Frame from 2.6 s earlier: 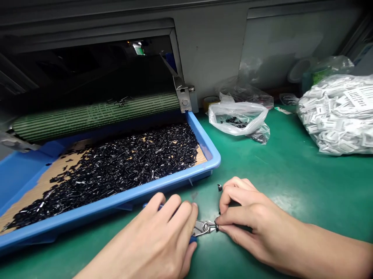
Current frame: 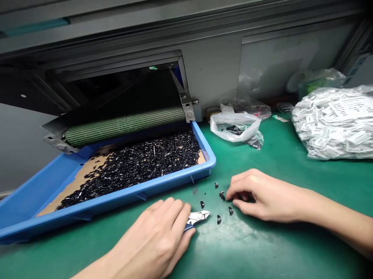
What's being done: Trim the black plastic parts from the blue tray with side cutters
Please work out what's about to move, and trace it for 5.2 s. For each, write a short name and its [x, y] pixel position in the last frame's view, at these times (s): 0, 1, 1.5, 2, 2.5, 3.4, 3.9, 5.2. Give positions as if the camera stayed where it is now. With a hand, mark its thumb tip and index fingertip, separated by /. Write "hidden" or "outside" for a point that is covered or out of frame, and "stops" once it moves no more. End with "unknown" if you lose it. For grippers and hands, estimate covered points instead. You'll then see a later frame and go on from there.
blue-handled side cutters: [191, 219] [207, 228] [211, 226] [202, 235] [193, 251] [203, 259] [206, 257] [204, 229]
small black plastic part: [231, 210] [227, 223] [227, 224] [227, 223] [226, 234] [223, 255] [224, 253] [225, 250]
small black plastic part: [222, 196] [222, 196] [222, 196] [222, 193] [221, 191] [221, 191] [221, 191] [226, 222]
left hand: [190, 227]/[192, 218] [207, 235]/[208, 213] [211, 232]/[204, 226] [200, 243]/[200, 232] [189, 259]/[193, 235] [203, 270]/[203, 248] [208, 270]/[203, 247] [205, 240]/[202, 225]
right hand: [233, 204]/[227, 205] [228, 223]/[229, 228] [232, 222]/[234, 231] [227, 196]/[226, 201] [225, 259]/[234, 262] [228, 259]/[237, 263] [237, 251]/[243, 263] [226, 220]/[225, 222]

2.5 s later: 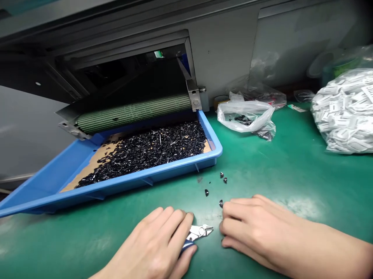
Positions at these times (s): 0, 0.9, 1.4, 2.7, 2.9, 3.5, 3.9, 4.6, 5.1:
blue-handled side cutters: [195, 233] [204, 242] [207, 240] [206, 214] [207, 214] [211, 214] [211, 213] [210, 211] [212, 215]
small black plastic part: [228, 221] [225, 239] [226, 238] [226, 234] stops
small black plastic part: [225, 180] [225, 180] [225, 180] [229, 209] [226, 207] [227, 210] [225, 209] [230, 216] [230, 216]
small black plastic part: [221, 175] [221, 175] [221, 175] [221, 175] [221, 175] [221, 175] [221, 175] [221, 175] [224, 188]
left hand: [190, 240]/[195, 220] [204, 251]/[205, 232] [209, 251]/[204, 231] [207, 224]/[204, 211] [207, 224]/[206, 207] [212, 224]/[203, 209] [213, 223]/[202, 212] [208, 220]/[205, 202] [213, 231]/[200, 218]
right hand: [226, 244]/[235, 247] [229, 244]/[238, 248] [239, 237]/[244, 248] [229, 208]/[227, 210] [228, 209]/[228, 214] [229, 208]/[232, 221] [228, 208]/[231, 221] [234, 180]/[227, 182] [235, 188]/[237, 193]

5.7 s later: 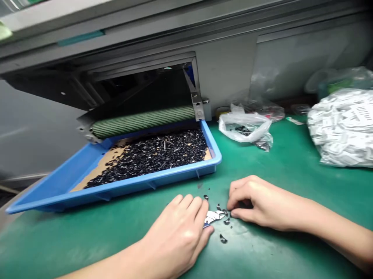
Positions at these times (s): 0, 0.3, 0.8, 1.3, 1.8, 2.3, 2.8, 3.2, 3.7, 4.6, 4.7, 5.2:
blue-handled side cutters: [209, 218] [213, 219] [214, 216] [216, 217] [210, 209] [209, 216] [213, 217] [215, 217] [188, 213] [177, 209] stops
small black plastic part: [206, 197] [206, 197] [206, 197] [206, 197] [206, 197] [206, 197] [206, 197] [206, 197] [206, 197] [203, 200] [203, 199] [199, 201]
left hand: [212, 225]/[209, 210] [214, 227]/[213, 210] [215, 224]/[214, 206] [216, 226]/[214, 210] [211, 214]/[208, 199] [211, 224]/[211, 209] [212, 225]/[210, 215] [215, 225]/[209, 220] [190, 221]/[192, 208] [182, 215]/[186, 208] [182, 215]/[185, 208] [181, 213]/[184, 206]
right hand: [236, 214]/[233, 218] [241, 214]/[239, 219] [241, 213]/[239, 219] [241, 214]/[240, 222] [239, 212]/[241, 222] [235, 213]/[236, 221] [233, 213]/[239, 224] [233, 212]/[239, 224] [224, 226]/[224, 214] [213, 196]/[210, 203] [213, 197]/[212, 202] [208, 199]/[207, 205]

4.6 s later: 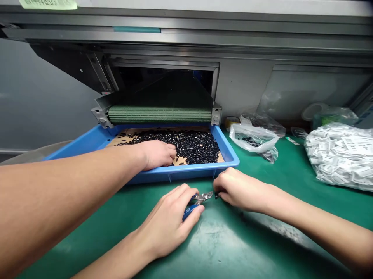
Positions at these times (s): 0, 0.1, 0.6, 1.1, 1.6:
right hand: [226, 194]/[223, 200] [226, 194]/[224, 200] [222, 196]/[219, 202] [255, 209]/[248, 214] [249, 222]/[247, 222]

